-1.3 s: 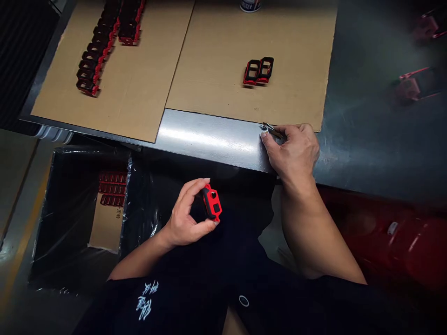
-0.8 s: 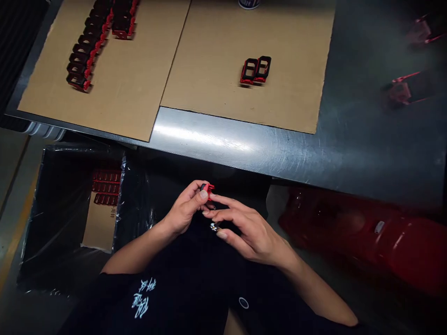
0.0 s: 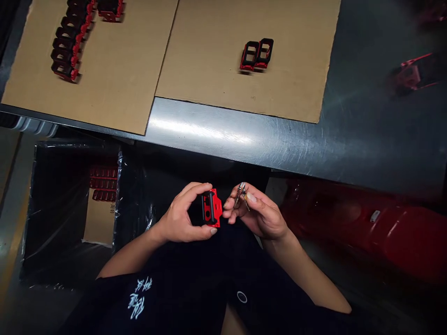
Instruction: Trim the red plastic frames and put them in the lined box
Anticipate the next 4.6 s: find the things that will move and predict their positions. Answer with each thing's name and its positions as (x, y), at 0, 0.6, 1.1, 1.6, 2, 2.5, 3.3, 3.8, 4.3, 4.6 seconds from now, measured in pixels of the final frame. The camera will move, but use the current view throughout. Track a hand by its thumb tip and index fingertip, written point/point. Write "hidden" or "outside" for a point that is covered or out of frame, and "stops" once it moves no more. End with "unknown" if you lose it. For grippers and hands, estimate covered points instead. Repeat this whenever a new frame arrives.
metal nail clipper: (242, 195) (218, 206) (236, 216) (232, 227) (234, 227) (235, 226) (224, 223) (250, 152) (253, 131) (256, 124)
red and black plastic frame: (212, 207) (195, 192) (214, 211) (216, 214) (217, 215) (218, 214) (211, 212) (199, 211) stops
left hand: (215, 232)/(212, 187) (185, 199)/(207, 180) (217, 237)/(218, 189) (219, 237)/(221, 190) (219, 236)/(223, 190) (220, 238)/(222, 189) (217, 239)/(214, 193) (211, 237)/(192, 197) (212, 234)/(193, 199) (211, 230)/(191, 199)
right hand: (246, 195)/(233, 197) (224, 204)/(215, 207) (233, 222)/(228, 207) (224, 239)/(224, 235) (223, 238)/(224, 236) (226, 236)/(225, 235) (224, 231)/(221, 231) (241, 161)/(256, 151) (246, 137)/(256, 130) (248, 155)/(249, 153)

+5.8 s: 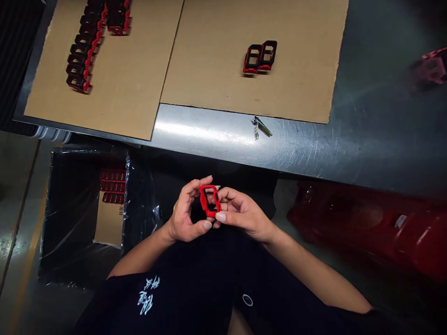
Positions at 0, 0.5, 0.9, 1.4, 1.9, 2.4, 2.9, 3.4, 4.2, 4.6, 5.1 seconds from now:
red and black plastic frame: (210, 201) (207, 198) (207, 201) (207, 202) (209, 205) (209, 206) (208, 203) (139, 194) hidden hidden hidden
left hand: (212, 228)/(199, 180) (194, 194)/(199, 178) (204, 195)/(209, 179) (211, 209)/(215, 181) (211, 219)/(215, 186) (208, 216)/(216, 191) (201, 195)/(205, 190) (135, 198)/(130, 190) unknown
right hand: (216, 216)/(216, 205) (210, 212)/(210, 201) (204, 219)/(212, 213) (214, 217)/(212, 215) (208, 226)/(217, 218) (207, 229)/(215, 220) (209, 215)/(213, 208) (175, 213)/(175, 194) (183, 197)/(192, 194) (178, 201)/(185, 200) (190, 210)/(182, 206)

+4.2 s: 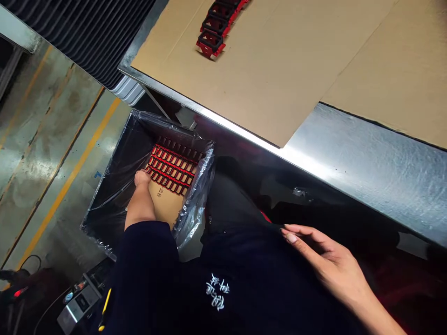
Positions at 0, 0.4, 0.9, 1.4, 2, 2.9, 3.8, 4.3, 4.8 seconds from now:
right hand: (286, 235)/(283, 228) (283, 240)/(277, 234) (380, 305)/(356, 286) outside/(384, 330) (369, 324)/(351, 317) outside/(345, 332) (340, 327)/outside outside outside

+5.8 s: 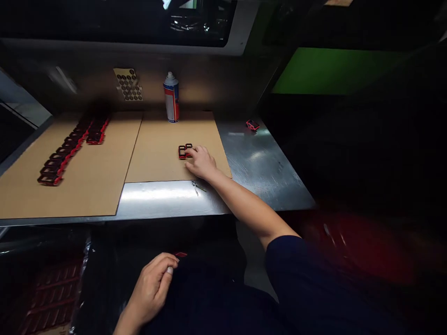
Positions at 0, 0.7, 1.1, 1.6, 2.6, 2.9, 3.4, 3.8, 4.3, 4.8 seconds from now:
red and black plastic frame: (189, 150) (176, 161) (176, 225) (169, 241) (177, 258) stops
red and black plastic frame: (182, 152) (168, 169) (171, 229) (158, 250) (164, 268) (159, 263) stops
left hand: (170, 268)/(177, 270) (153, 230)/(161, 220) (172, 228)/(172, 228) (163, 235)/(166, 234) (170, 244)/(169, 252) (170, 254)/(171, 256) (175, 264)/(169, 256) (175, 261)/(167, 257) (172, 258)/(171, 253) (172, 265)/(168, 255)
right hand: (187, 163)/(185, 153) (169, 181)/(166, 176) (166, 260)/(165, 250) (169, 263)/(166, 228) (174, 278)/(171, 241) (173, 284)/(171, 241) (173, 287)/(169, 239) (171, 286)/(168, 240) (175, 275)/(169, 236) (174, 276)/(168, 239)

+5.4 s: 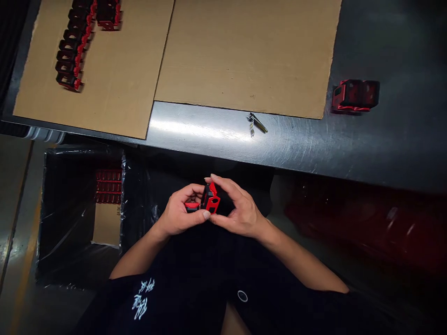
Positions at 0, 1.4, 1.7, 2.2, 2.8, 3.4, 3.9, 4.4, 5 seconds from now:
red and black plastic frame: (211, 198) (211, 195) (211, 198) (217, 201) (219, 202) (217, 203) (214, 202) (216, 205) (204, 199)
red and black plastic frame: (193, 205) (199, 206) (199, 206) (202, 208) (201, 208) (198, 208) (198, 209) (200, 209) (192, 206)
left hand: (210, 213)/(211, 193) (223, 219)/(206, 170) (222, 218)/(208, 171) (222, 213)/(214, 179) (214, 210)/(213, 186) (226, 228)/(213, 185) (216, 220)/(214, 182) (215, 217)/(215, 185) (212, 218)/(205, 179)
right hand: (208, 212)/(209, 177) (217, 208)/(213, 211) (214, 209)/(213, 215) (210, 214)/(212, 197) (220, 209)/(213, 196) (222, 201)/(210, 201) (218, 196)/(213, 202) (218, 204)/(216, 203) (235, 170)/(232, 172)

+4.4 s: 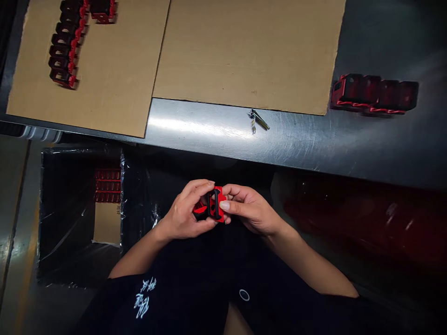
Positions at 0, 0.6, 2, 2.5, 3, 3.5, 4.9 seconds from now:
metal nail clipper: (258, 120) (258, 120) (233, 225) (233, 227) (230, 231) (222, 219) (249, 123)
red and black plastic frame: (217, 205) (205, 199) (218, 214) (219, 216) (217, 217) (203, 215) (204, 214)
red and black plastic frame: (200, 209) (192, 206) (201, 219) (202, 220) (201, 221) (190, 219) (190, 221)
left hand: (215, 217)/(215, 184) (212, 218)/(205, 179) (218, 230)/(220, 190) (219, 232)/(221, 191) (220, 242)/(221, 193) (214, 237)/(204, 198) (217, 233)/(197, 207)
right hand: (219, 204)/(217, 203) (236, 169)/(232, 171) (226, 235)/(229, 230) (226, 236)/(228, 231) (227, 239)/(226, 236) (229, 228)/(226, 227) (213, 188)/(214, 205)

